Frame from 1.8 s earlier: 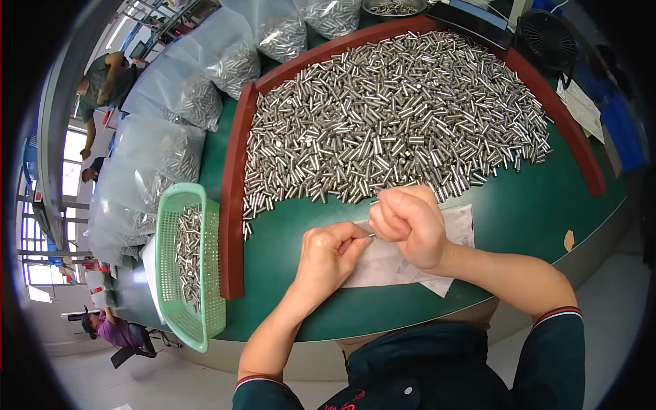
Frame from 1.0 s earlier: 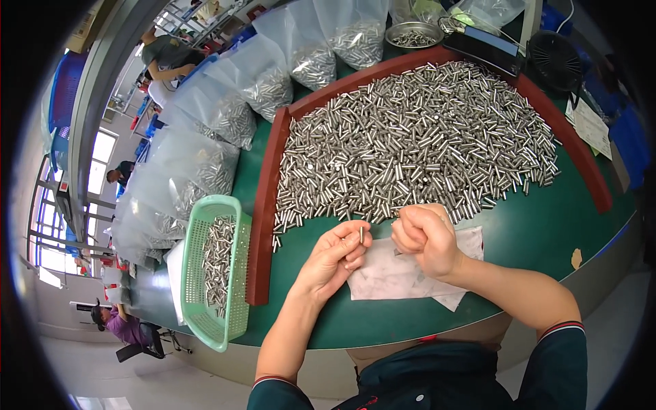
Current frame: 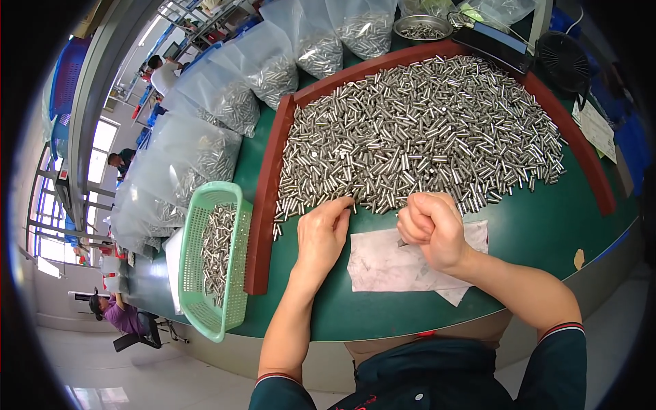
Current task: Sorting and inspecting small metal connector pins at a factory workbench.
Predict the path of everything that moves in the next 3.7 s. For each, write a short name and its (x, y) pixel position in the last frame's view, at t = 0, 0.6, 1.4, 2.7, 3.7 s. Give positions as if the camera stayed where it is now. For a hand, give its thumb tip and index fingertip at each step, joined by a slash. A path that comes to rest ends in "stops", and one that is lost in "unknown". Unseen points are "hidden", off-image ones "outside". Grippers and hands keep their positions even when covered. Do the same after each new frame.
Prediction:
small silver pin: (354, 207) (391, 242) (392, 243) hidden hidden
left hand: (345, 211)/(347, 202) (381, 249)/(378, 245) (383, 247)/(381, 245) (323, 205)/(333, 219) (386, 243)/(386, 238)

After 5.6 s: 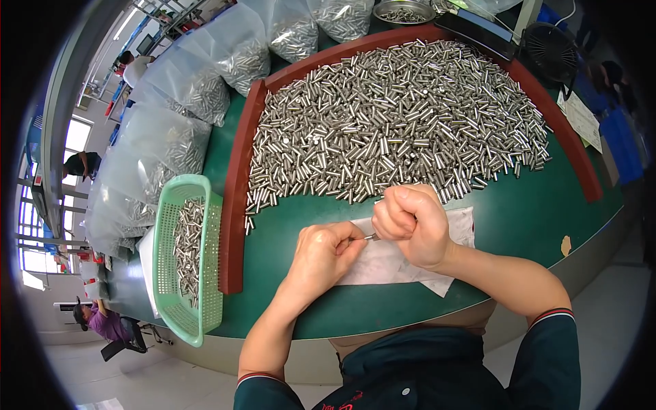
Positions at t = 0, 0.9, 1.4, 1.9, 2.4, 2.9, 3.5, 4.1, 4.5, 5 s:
small silver pin: (368, 238) (352, 221) (306, 212) hidden hidden hidden hidden hidden hidden hidden
small silver pin: hidden hidden hidden (329, 191) (372, 233) (371, 233) (369, 235) (340, 216) (333, 207) hidden
left hand: (358, 242)/(355, 240) (343, 227)/(343, 228) (293, 190)/(311, 203) (322, 197)/(318, 192) (361, 236)/(359, 232) (359, 239)/(358, 236) (357, 241)/(355, 239) (334, 219)/(336, 218) (325, 207)/(339, 200) (319, 196)/(319, 195)

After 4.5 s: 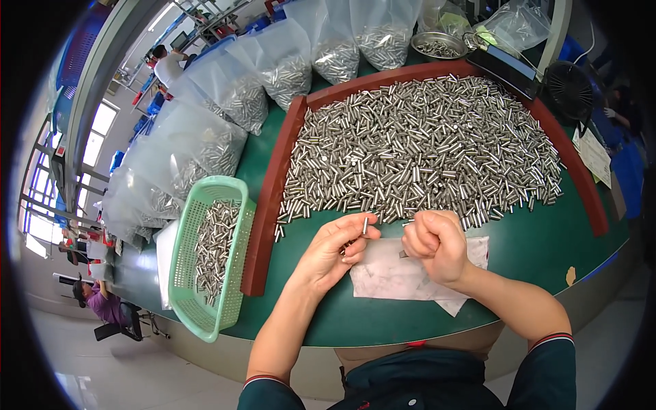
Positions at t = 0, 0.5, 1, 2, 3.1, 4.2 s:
small silver pin: hidden hidden (368, 221) (361, 224) (394, 256) (394, 255)
left hand: (358, 225)/(371, 220) (352, 214)/(352, 213) (362, 224)/(359, 225) (351, 218)/(358, 222) (385, 260)/(377, 259) (388, 259)/(378, 258)

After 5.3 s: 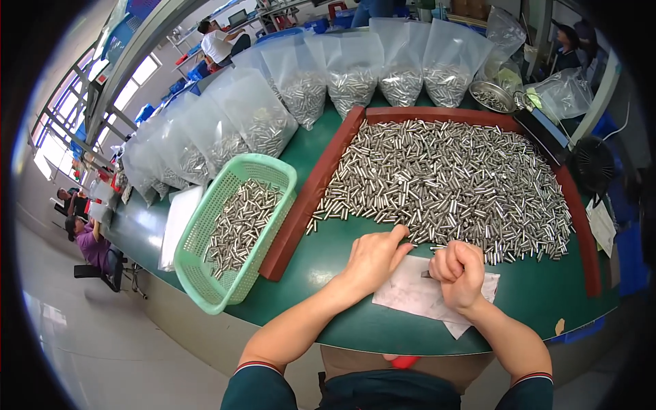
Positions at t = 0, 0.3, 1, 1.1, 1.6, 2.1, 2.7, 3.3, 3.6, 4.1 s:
dark metal scraper blade: (425, 275) (425, 277) (433, 274) (434, 274) (439, 272) (433, 273) stops
small silver pin: hidden (410, 248) (407, 247) (406, 244) (420, 273) (412, 274) (412, 273) (407, 252) (402, 246) (394, 238)
left hand: (407, 247)/(399, 240) (406, 250)/(399, 244) (399, 241)/(410, 240) (399, 243)/(408, 239) (411, 273)/(410, 268) (405, 276)/(398, 269) (407, 276)/(399, 272) (400, 248)/(400, 254) (398, 241)/(404, 242) (391, 232)/(404, 237)

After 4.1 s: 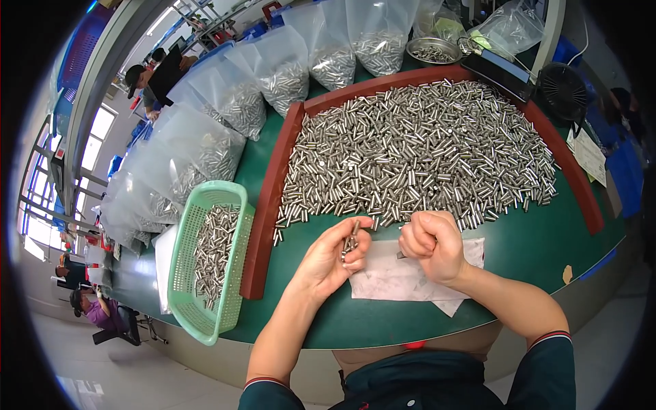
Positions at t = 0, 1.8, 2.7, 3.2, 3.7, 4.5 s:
left hand: (350, 223)/(366, 223) (372, 235)/(370, 233) (384, 266)/(383, 259) stops
right hand: (419, 215)/(432, 246) (423, 212)/(435, 243) (423, 213)/(438, 245) (418, 214)/(435, 246) (418, 215)/(434, 246) (409, 229)/(426, 256)

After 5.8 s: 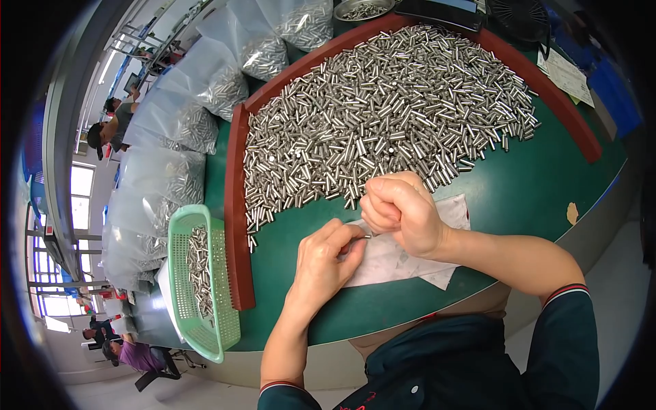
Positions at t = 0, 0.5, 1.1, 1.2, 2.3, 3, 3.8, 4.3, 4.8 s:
dark metal scraper blade: (374, 234) (375, 235) hidden hidden hidden (389, 214) (375, 233) hidden hidden
left hand: (358, 242)/(356, 238) (359, 243)/(354, 240) (358, 243)/(353, 240) (358, 242)/(353, 240) (359, 237)/(352, 235) (323, 210)/(328, 216) (357, 242)/(351, 240) (355, 242)/(351, 242) unknown
right hand: (373, 182)/(400, 214) (373, 186)/(399, 217) (369, 191)/(395, 221) (368, 191)/(395, 222) (351, 183)/(381, 209) (402, 135)/(427, 164) (375, 188)/(403, 219) unknown

